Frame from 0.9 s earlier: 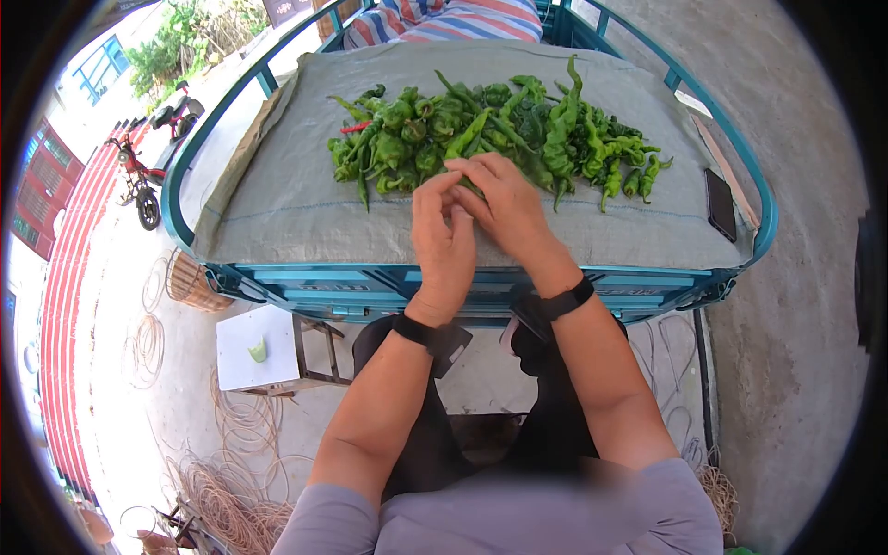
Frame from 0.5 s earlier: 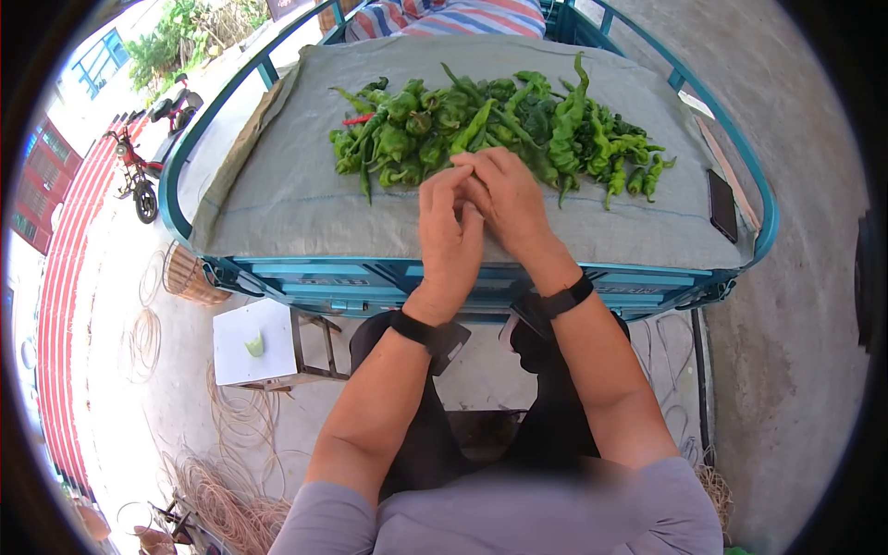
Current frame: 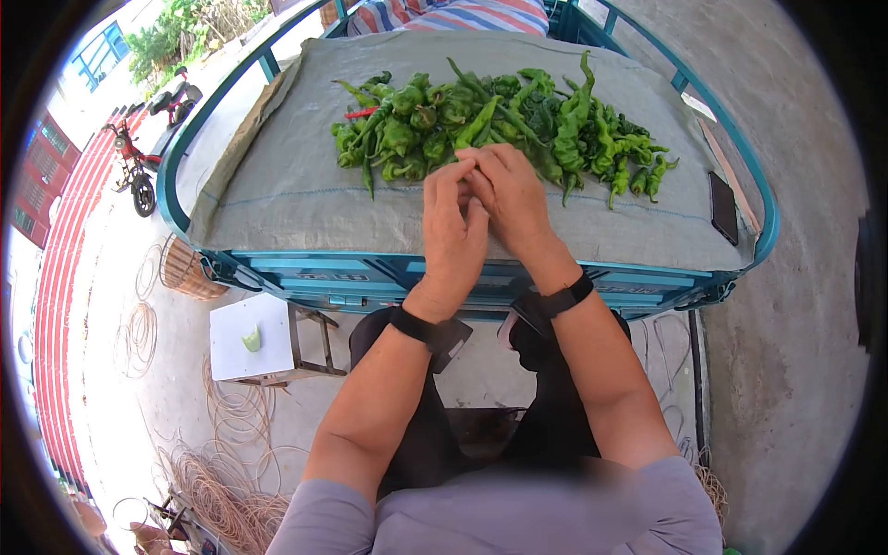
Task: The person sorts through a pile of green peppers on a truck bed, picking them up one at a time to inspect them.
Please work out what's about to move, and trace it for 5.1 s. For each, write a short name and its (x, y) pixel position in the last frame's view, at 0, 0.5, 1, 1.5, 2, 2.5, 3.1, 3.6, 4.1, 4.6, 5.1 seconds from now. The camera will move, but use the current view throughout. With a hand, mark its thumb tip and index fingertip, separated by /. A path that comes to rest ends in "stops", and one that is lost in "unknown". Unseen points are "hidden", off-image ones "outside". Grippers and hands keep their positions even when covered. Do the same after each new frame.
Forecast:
right hand: (471, 176)/(467, 154) (470, 177)/(466, 158) (467, 178)/(465, 161) (467, 179)/(468, 163) (467, 180)/(469, 164) (468, 180)/(469, 166) (467, 181)/(469, 167) (466, 181)/(469, 167) (465, 181)/(467, 167) (464, 179)/(465, 160) (507, 140)/(493, 136)

